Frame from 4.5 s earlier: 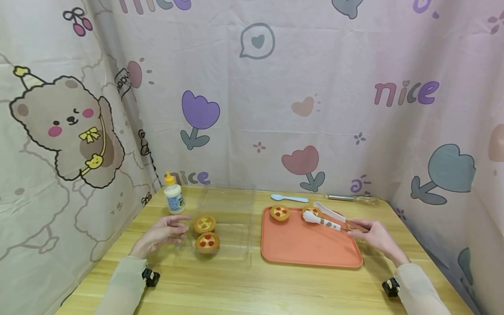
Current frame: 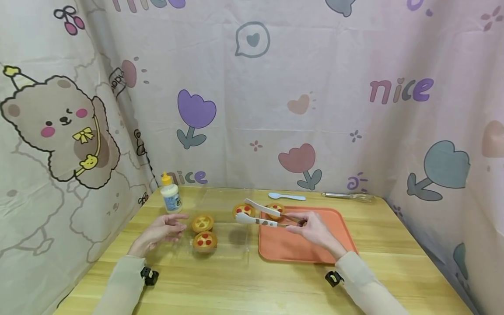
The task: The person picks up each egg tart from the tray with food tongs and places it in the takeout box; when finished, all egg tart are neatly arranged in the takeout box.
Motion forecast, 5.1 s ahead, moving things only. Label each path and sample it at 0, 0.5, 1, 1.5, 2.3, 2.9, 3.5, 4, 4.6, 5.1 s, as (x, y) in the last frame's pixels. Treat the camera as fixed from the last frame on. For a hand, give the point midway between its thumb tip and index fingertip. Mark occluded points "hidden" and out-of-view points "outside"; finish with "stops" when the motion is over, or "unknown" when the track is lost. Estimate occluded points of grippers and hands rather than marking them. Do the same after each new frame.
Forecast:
white-tipped food tongs: (269, 218) (262, 219) (254, 221) (248, 221) (246, 222) (246, 222) (248, 222) (254, 219) (274, 212) (290, 213)
egg tart with red topping: (244, 212) (237, 213) (231, 217) (227, 220) (223, 224) stops
right hand: (280, 223) (273, 225) (264, 226) (258, 225) (251, 225) (254, 224) (255, 225) (263, 223) (284, 217) (299, 218)

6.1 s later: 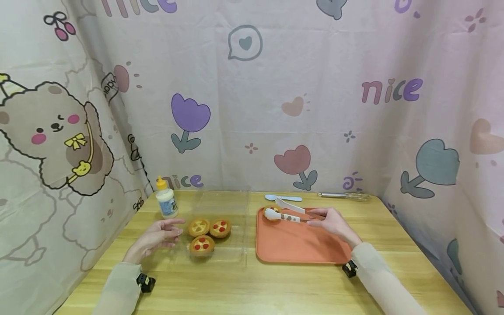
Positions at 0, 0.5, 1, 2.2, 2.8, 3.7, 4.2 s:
white-tipped food tongs: (294, 214) (293, 215) (293, 214) (276, 216) (261, 225) (256, 230) (254, 228)
egg tart with red topping: (272, 214) (273, 213) (271, 213) (250, 213) (233, 227) (232, 236) (231, 239)
right hand: (303, 219) (302, 219) (302, 219) (288, 221) (273, 228) (266, 233) (264, 229)

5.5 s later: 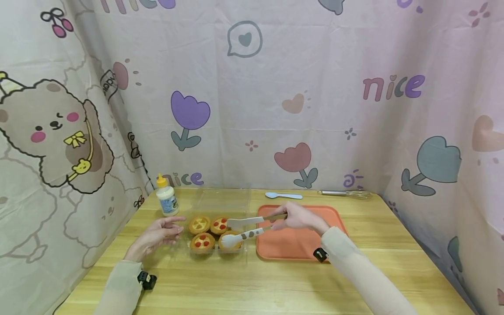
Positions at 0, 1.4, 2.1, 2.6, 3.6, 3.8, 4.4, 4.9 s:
white-tipped food tongs: (253, 227) (296, 215) (320, 206) (344, 208) (357, 218) (358, 221) stops
right hand: (263, 227) (307, 220) (330, 217) (353, 220) (367, 230) (364, 235) (365, 242) (365, 242)

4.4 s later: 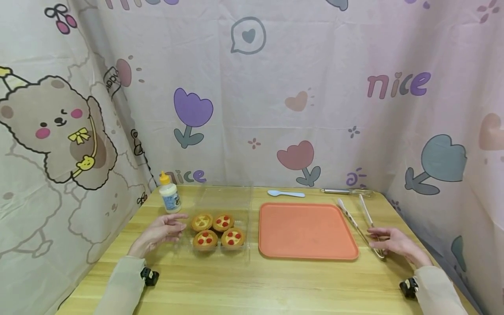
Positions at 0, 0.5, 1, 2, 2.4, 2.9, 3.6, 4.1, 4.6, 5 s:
left hand: (178, 224) (178, 224) (178, 224) (180, 215) (180, 211) (183, 207) (187, 204) stops
right hand: (368, 240) (367, 241) (363, 233) (309, 235) (287, 227) (260, 219) (246, 207) (244, 205) stops

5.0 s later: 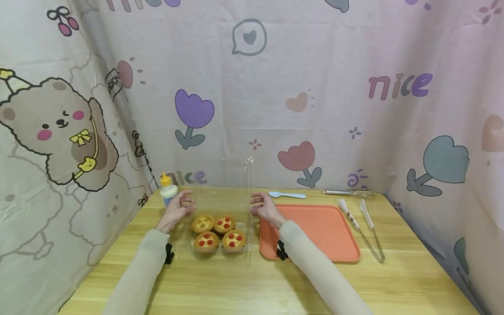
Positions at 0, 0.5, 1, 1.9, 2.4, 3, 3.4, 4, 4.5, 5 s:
left hand: (187, 201) (187, 207) (185, 207) (180, 207) (178, 208) (177, 215) (176, 220) (171, 232) stops
right hand: (245, 204) (245, 210) (245, 211) (245, 211) (245, 209) (245, 216) (245, 225) (245, 234) stops

